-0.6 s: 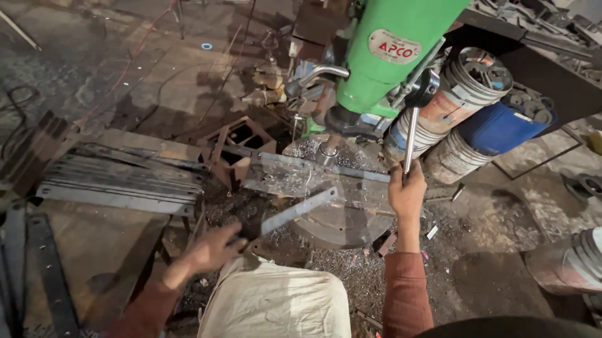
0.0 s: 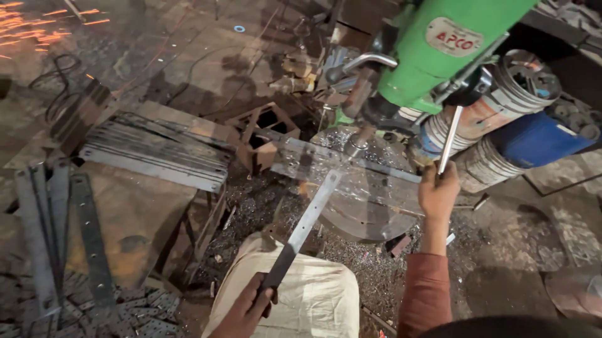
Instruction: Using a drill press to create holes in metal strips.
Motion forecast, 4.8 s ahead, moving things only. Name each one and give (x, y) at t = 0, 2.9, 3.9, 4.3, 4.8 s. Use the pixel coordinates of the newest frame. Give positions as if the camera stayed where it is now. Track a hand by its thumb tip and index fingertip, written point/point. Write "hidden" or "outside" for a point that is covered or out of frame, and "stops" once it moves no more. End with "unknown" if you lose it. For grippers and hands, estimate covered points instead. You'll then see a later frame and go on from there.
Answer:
grey drilled metal strip: (301, 233) (320, 272) (331, 281) (332, 295) (331, 297)
dark drilled metal strip: (92, 239) (318, 269) (331, 280) (332, 296) (333, 295)
chrome drill press feed lever with black grip: (450, 143) (458, 152) stops
left hand: (271, 293)/(271, 289) (305, 267)/(332, 259) (317, 270)/(345, 269) (313, 254)/(330, 235) (318, 257)/(320, 224)

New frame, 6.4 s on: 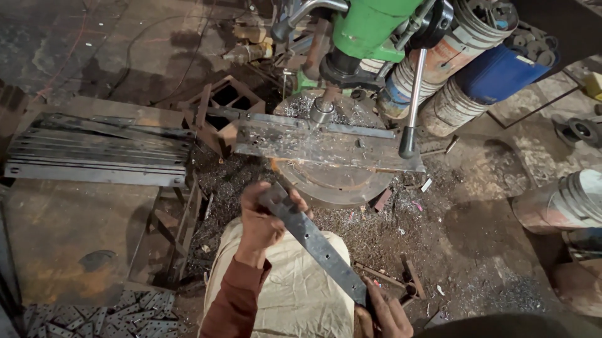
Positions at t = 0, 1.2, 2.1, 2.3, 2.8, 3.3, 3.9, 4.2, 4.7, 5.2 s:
grey drilled metal strip: (320, 250) (323, 245) (335, 243) (335, 243) (333, 245) (330, 244) (329, 245) (331, 248) (335, 244) (334, 237)
dark drilled metal strip: (320, 252) (323, 247) (334, 245) (335, 245) (333, 246) (330, 246) (329, 247) (331, 250) (335, 246) (334, 239)
left hand: (278, 228)/(269, 187) (268, 220)/(257, 182) (288, 215)/(273, 182) (287, 214)/(275, 182) (276, 225)/(265, 187) (269, 222)/(258, 187) (272, 223)/(263, 189) (282, 229)/(276, 191) (277, 216)/(275, 184) (269, 208)/(269, 177)
right hand: (357, 304)/(370, 282) (366, 299)/(381, 280) (379, 294)/(392, 277) (381, 293)/(394, 277) (382, 295)/(394, 273) (376, 291)/(390, 272) (369, 294)/(384, 276) (365, 298)/(378, 277) (376, 297)/(390, 277) (382, 289)/(396, 270)

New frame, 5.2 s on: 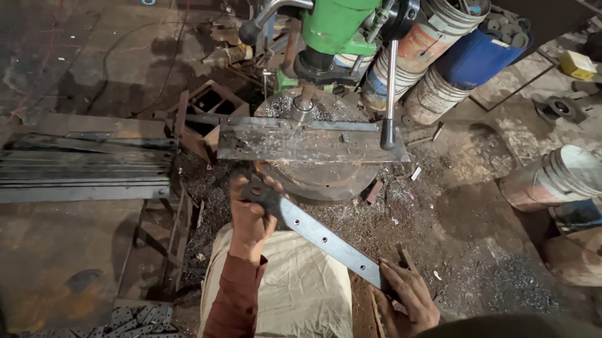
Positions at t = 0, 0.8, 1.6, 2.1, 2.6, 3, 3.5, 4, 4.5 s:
grey drilled metal strip: (320, 237) (319, 239) (320, 233) (315, 231) (300, 237) (303, 240) (305, 242) (257, 235) (169, 230)
dark drilled metal strip: (320, 238) (319, 240) (320, 234) (313, 233) (297, 239) (300, 242) (303, 244) (252, 238) (63, 323)
left hand: (251, 212)/(250, 181) (250, 218)/(242, 187) (260, 224)/(248, 195) (257, 221)/(251, 191) (249, 223)/(242, 192) (251, 233)/(254, 199) (252, 238)/(255, 205) (227, 194)/(240, 179) (85, 264)/(104, 239)
right hand: (371, 285)/(383, 265) (375, 287)/(385, 265) (379, 272)/(387, 251) (375, 276)/(381, 252) (367, 276)/(374, 254) (374, 273)/(384, 260) (372, 274)/(383, 257) (320, 280)/(327, 258) (246, 260)/(247, 246)

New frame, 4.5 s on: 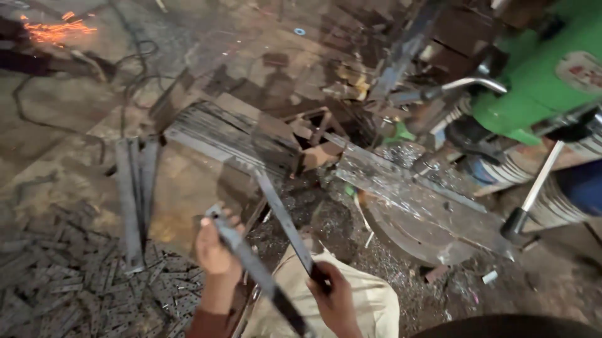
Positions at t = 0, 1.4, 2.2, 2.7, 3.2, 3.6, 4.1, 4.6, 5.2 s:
grey drilled metal strip: (290, 228) (336, 245) (155, 178) (143, 196) stops
dark drilled metal strip: (259, 272) (208, 196) stops
grey metal strip with end holes: hidden hidden hidden hidden hidden (214, 158) (313, 233) (359, 194) (343, 175)
left hand: (206, 223)/(222, 209) (297, 205)/(315, 198) (172, 212)/(153, 202) (212, 188)/(207, 178) (269, 157)/(269, 153) (264, 168)/(288, 162) (336, 258)/(359, 240) (332, 192)/(340, 190) (354, 186)/(356, 181)
right hand: (310, 282)/(315, 269) (331, 315)/(339, 308) (306, 306)/(312, 288) unknown

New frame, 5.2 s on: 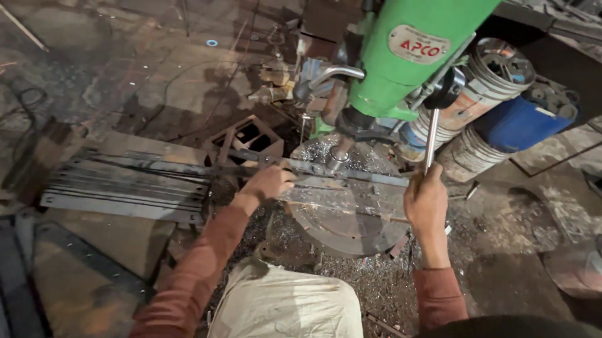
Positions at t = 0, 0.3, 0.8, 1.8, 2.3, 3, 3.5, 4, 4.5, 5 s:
grey metal strip with end holes: (277, 177) (290, 179) (299, 173) (306, 171) stops
chrome drill press feed lever with black grip: (431, 146) (426, 147) (426, 149) (428, 145) (425, 148) (420, 142) stops
left hand: (291, 185)/(293, 178) (301, 187)/(300, 180) (271, 178)/(270, 167) (293, 179)/(285, 174) (290, 179)/(277, 174) (286, 180)/(278, 177) (289, 180)/(279, 177) (291, 184)/(280, 178) stops
right hand: (415, 172)/(424, 169) (413, 176)/(421, 172) (413, 178)/(422, 172) (412, 172)/(408, 178) (409, 171)/(408, 176) (408, 163)/(405, 164) (407, 160)/(405, 160) (407, 158)/(406, 158) stops

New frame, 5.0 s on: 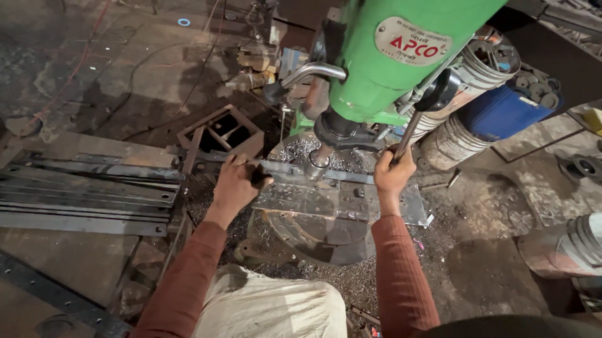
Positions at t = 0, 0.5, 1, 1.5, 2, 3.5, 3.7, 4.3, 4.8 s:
chrome drill press feed lever with black grip: (406, 138) (408, 136) (406, 133) (406, 133) (406, 131) (415, 154) (415, 152) (410, 147) (410, 146)
left hand: (273, 181)/(258, 175) (272, 181)/(256, 175) (270, 181)/(255, 176) (269, 181)/(253, 172) (257, 174)/(254, 173) (281, 182)/(273, 174) stops
right hand: (391, 150)/(390, 150) (392, 146)/(391, 149) (391, 144)/(390, 145) (391, 142)/(391, 142) (390, 137)/(392, 134) (401, 179)/(401, 178) (400, 177)/(399, 177) (393, 165)/(390, 163) (395, 162)/(395, 163)

